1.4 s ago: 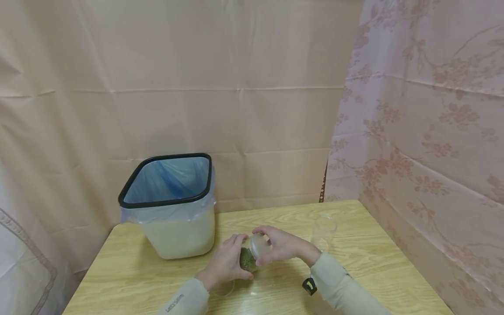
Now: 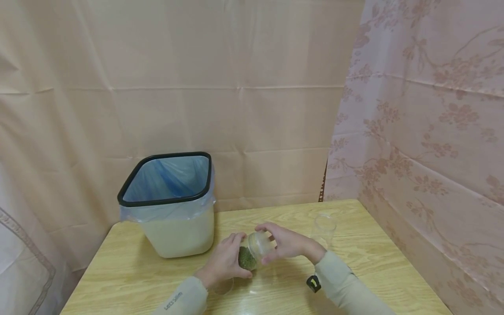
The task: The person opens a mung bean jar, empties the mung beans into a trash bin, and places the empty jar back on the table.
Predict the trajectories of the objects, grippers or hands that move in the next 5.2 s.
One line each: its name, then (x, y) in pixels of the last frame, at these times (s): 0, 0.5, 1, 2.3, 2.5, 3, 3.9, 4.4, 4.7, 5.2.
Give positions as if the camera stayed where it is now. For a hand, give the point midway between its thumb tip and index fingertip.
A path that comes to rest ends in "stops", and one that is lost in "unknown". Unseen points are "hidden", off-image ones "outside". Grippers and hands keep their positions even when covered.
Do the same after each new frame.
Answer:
translucent round jar lid: (263, 245) (263, 245) (265, 248) (270, 251) (273, 251) (277, 247) stops
right hand: (260, 244) (259, 245) (261, 246) (268, 250) (270, 249) (274, 245) (282, 247) (284, 250) (285, 251) (286, 255)

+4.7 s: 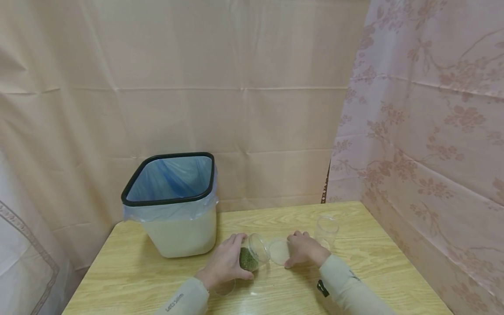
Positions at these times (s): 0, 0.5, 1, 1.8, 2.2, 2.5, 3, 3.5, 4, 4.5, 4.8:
clear plastic mung bean jar: (252, 253) (252, 254) (252, 253) (252, 253) (252, 253) (251, 255) (247, 252) (237, 247) (217, 234) (196, 219) hidden
left hand: (251, 255) (251, 255) (251, 256) (251, 256) (251, 255) (251, 256) (248, 252) (237, 248) (219, 236) (197, 220) unknown
right hand: (288, 252) (288, 257) (290, 260) (290, 261) (290, 260) (285, 248) (278, 228) (267, 212) (246, 195) (226, 179) unknown

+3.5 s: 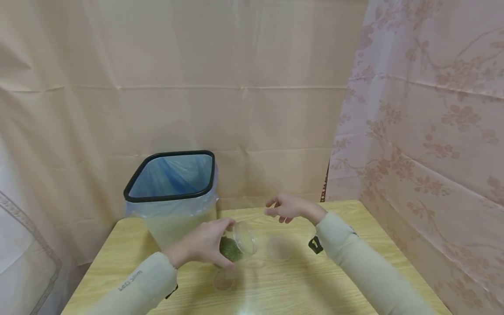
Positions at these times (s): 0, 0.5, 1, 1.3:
clear plastic mung bean jar: (236, 243) (217, 230) (196, 215) hidden
left hand: (237, 244) (218, 232) (197, 216) unknown
right hand: (266, 209) (245, 192) (226, 176) unknown

